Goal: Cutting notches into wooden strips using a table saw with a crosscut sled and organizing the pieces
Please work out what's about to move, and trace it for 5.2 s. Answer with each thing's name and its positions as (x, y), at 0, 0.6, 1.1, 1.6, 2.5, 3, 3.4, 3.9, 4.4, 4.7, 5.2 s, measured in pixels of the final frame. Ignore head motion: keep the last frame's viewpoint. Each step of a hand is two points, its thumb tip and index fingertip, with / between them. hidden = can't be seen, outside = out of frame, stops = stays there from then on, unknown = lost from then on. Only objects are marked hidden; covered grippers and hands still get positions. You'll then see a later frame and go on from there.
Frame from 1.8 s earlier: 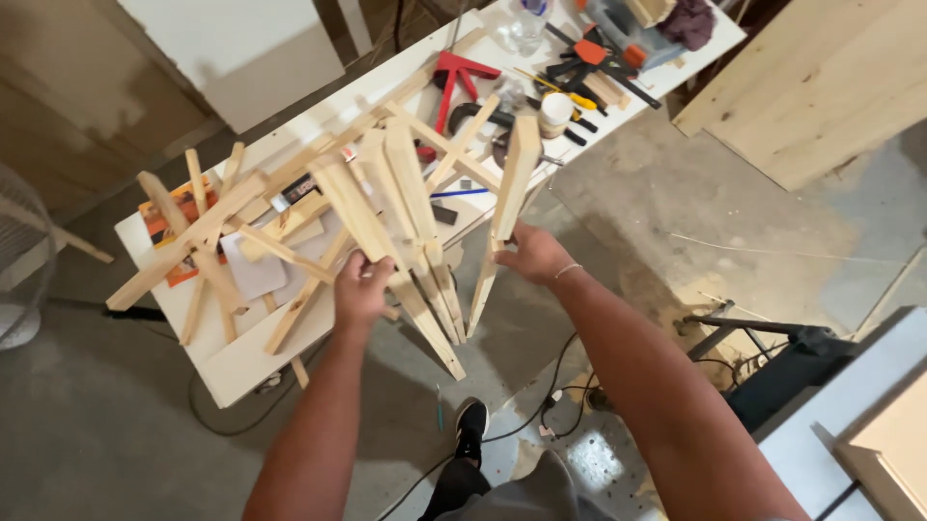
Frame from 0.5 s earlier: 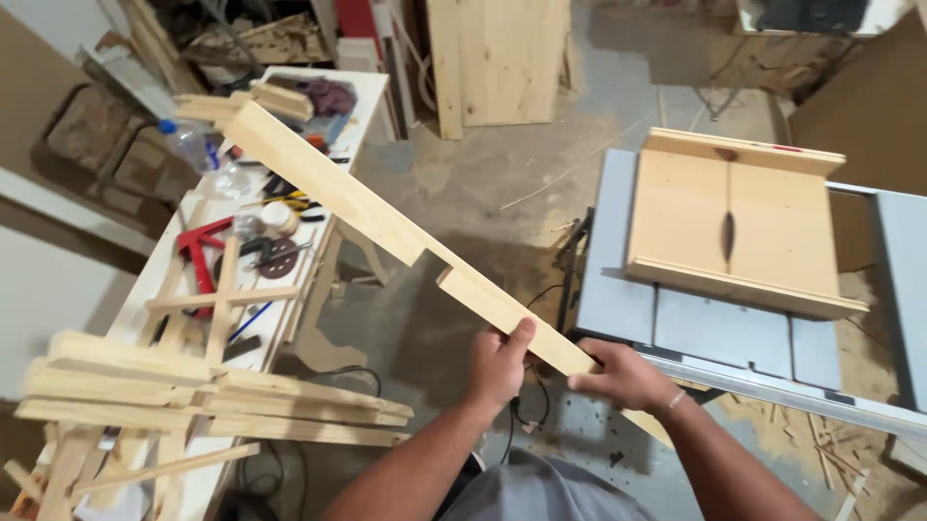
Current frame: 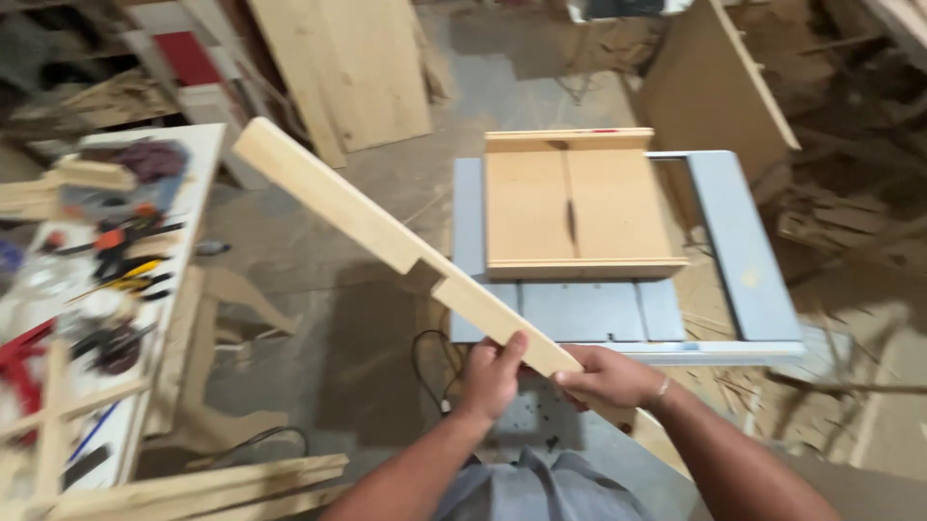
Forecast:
long notched pine strip: (452, 287) (666, 271) (712, 235) (673, 247) (636, 237) (638, 233) (633, 227) stops
left hand: (529, 333)/(527, 339) (500, 242)/(494, 215) (562, 269)/(553, 234) (555, 273)/(551, 245) (548, 243)/(549, 232) (545, 256)/(549, 232) (548, 249)/(547, 226) (546, 258)/(546, 224) stops
right hand: (553, 380)/(560, 387) (656, 294)/(664, 279) (688, 257)/(694, 243) (678, 270)/(689, 262) (669, 263)/(664, 252) (643, 258)/(626, 242) (639, 247)/(625, 233) (641, 245)/(623, 231) (638, 243)/(621, 227) stops

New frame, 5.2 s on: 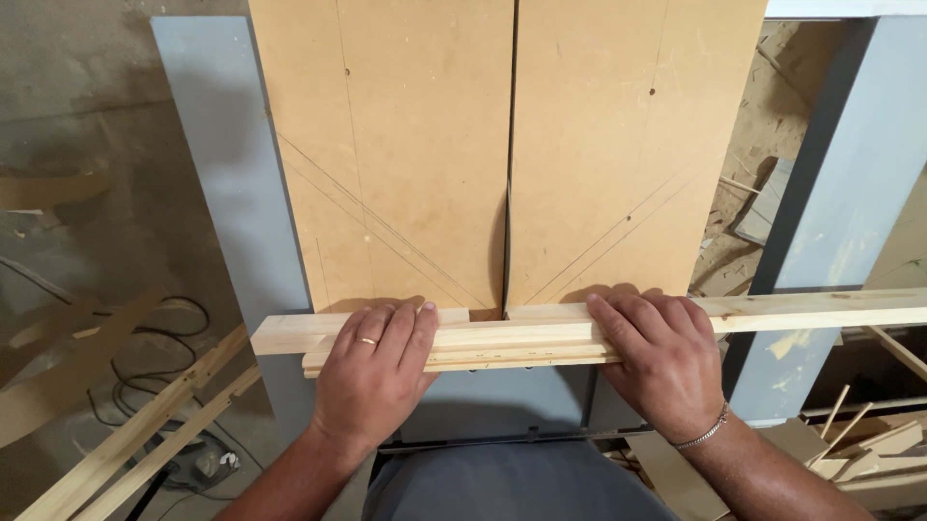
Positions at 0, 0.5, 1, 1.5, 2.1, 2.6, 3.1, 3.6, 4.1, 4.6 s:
long notched pine strip: (611, 321) (612, 318) (612, 314) (612, 302) (612, 244) (629, 311) (606, 348) stops
wooden crosscut sled: (510, 155) (510, 149) (509, 147) (508, 134) (505, 82) (504, 137) (505, 192) stops
left hand: (435, 356)/(430, 309) (429, 352)/(429, 305) (432, 349)/(430, 303) (430, 329)/(428, 288) (437, 267)/(418, 223) (434, 336)/(426, 294) (434, 378)/(433, 341) (425, 366)/(440, 341) stops
right hand: (609, 336)/(594, 299) (615, 332)/(595, 294) (616, 331)/(592, 291) (616, 314)/(593, 277) (603, 266)/(598, 214) (599, 325)/(586, 283) (687, 347)/(716, 324) (711, 340)/(722, 326) (688, 379)/(706, 313) (597, 365)/(582, 323)

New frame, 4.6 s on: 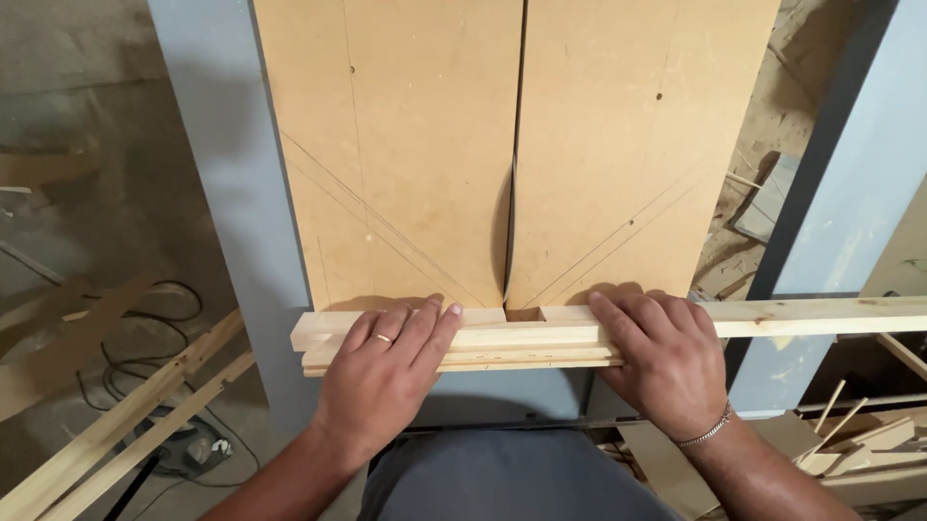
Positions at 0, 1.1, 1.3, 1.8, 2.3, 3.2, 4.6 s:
long notched pine strip: (626, 323) (625, 313) (625, 311) (623, 289) (639, 229) (722, 371) (780, 322)
wooden crosscut sled: (516, 155) (517, 142) (517, 139) (516, 116) (521, 55) (521, 178) (522, 180)
left hand: (434, 332)/(453, 309) (435, 321)/(454, 297) (434, 317)/(453, 294) (430, 298)/(453, 271) (423, 244)/(449, 196) (462, 390)/(461, 335) (447, 314)/(425, 283)
right hand: (609, 342)/(595, 297) (595, 330)/(602, 290) (601, 326)/(600, 287) (611, 301)/(603, 266) (617, 233)/(617, 198) (598, 374)/(615, 324) (636, 295)/(661, 275)

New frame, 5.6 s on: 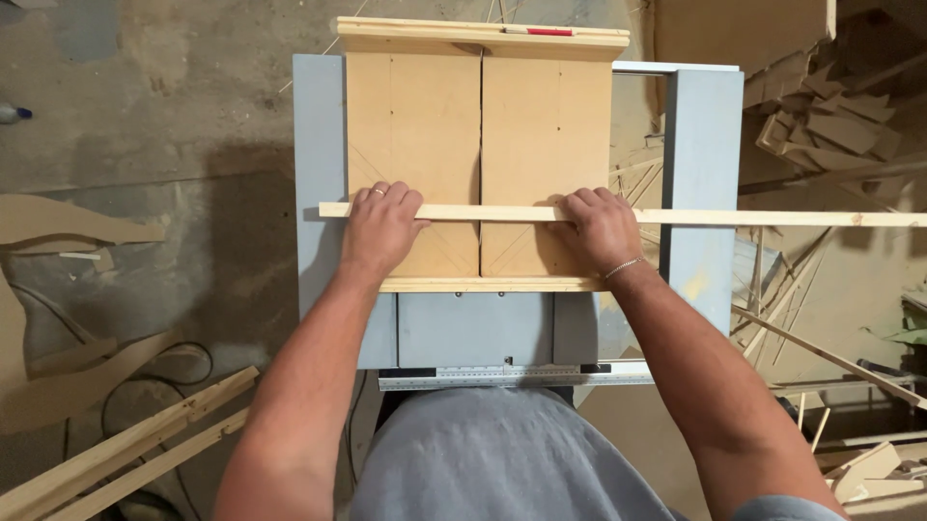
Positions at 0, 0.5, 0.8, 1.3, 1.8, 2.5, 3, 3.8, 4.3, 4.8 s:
long notched pine strip: (634, 216) (625, 192) (623, 190) (620, 189) (623, 189) (617, 193) (625, 193) stops
left hand: (424, 228)/(413, 211) (422, 205)/(409, 187) (419, 204)/(406, 185) (412, 202)/(401, 183) (418, 203)/(401, 185) (418, 204)/(403, 187) (429, 203)/(415, 186) (439, 204)/(423, 186) stops
right hand: (556, 225)/(566, 210) (553, 202)/(565, 185) (551, 203)/(564, 185) (545, 200)/(557, 183) (523, 195)/(550, 184) (529, 194)/(552, 184) (542, 192)/(565, 183) (553, 191)/(574, 184) stops

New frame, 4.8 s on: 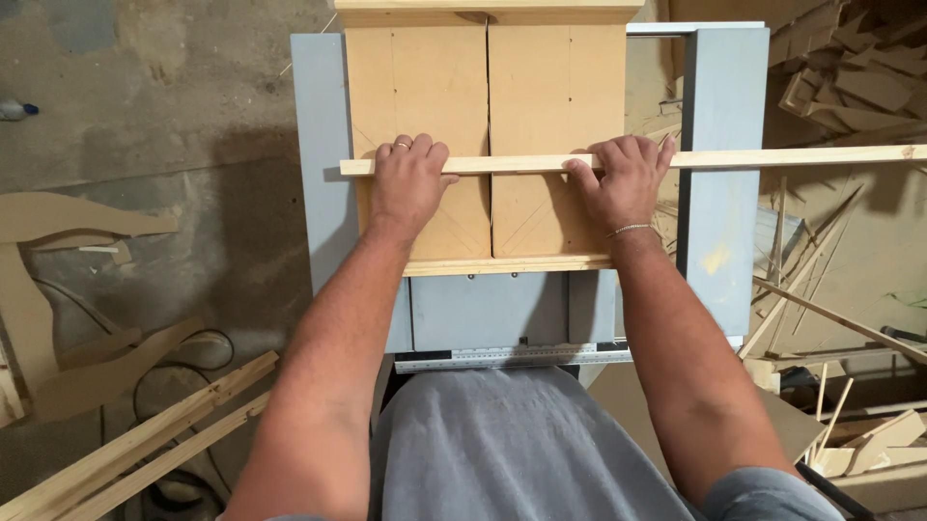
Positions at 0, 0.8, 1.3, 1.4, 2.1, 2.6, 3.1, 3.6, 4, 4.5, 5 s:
left hand: (452, 183)/(435, 164) (435, 183)/(419, 165) (426, 183)/(410, 165) (425, 183)/(409, 165) (433, 190)/(417, 172) (445, 194)/(432, 178) (450, 197)/(434, 179) (452, 197)/(436, 181) (449, 192)/(434, 176) (440, 191)/(424, 174) (426, 189)/(412, 172)
right hand: (568, 162)/(592, 154) (551, 164)/(573, 154) (542, 163)/(564, 153) (541, 163)/(564, 153) (551, 171)/(572, 160) (563, 177)/(586, 163) (570, 178)/(590, 165) (571, 179)/(591, 166) (569, 174)/(587, 161) (544, 171)/(568, 159) (532, 170)/(556, 160)

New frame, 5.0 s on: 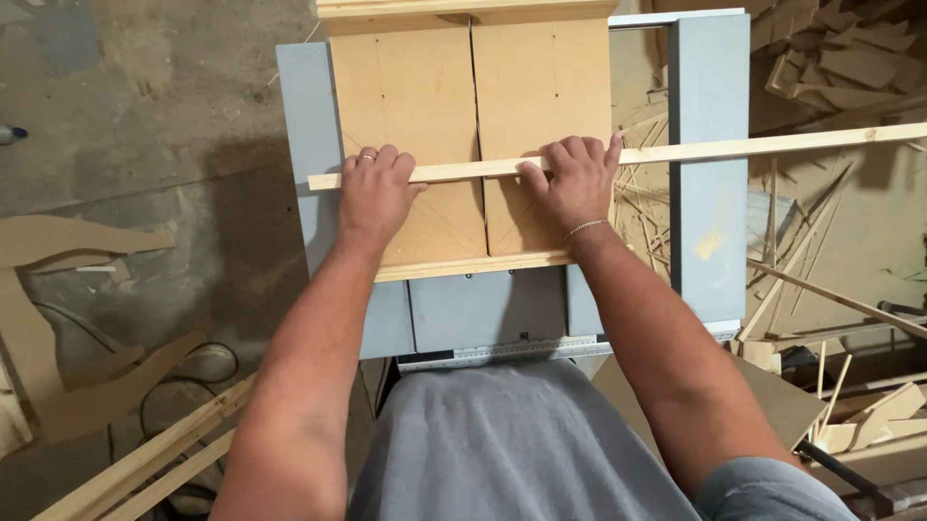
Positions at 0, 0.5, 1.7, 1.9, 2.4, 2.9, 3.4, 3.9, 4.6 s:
long notched pine strip: (630, 156) (622, 154) (640, 164) (641, 165) (643, 165) (648, 164) (625, 222) (636, 272) (552, 337)
left hand: (418, 191)/(403, 175) (416, 193)/(399, 175) (440, 200)/(423, 186) (443, 199)/(424, 187) (443, 201)/(426, 188) (445, 201)/(428, 187) (421, 230)/(389, 239) (410, 275)/(379, 286) (383, 335)/(383, 311)
right hand: (522, 167)/(545, 156) (519, 165)/(542, 154) (545, 175)/(567, 161) (547, 176)/(568, 163) (548, 176)/(569, 163) (550, 176)/(572, 161) (563, 207)/(581, 215) (577, 306)/(576, 258) (536, 322)/(547, 355)

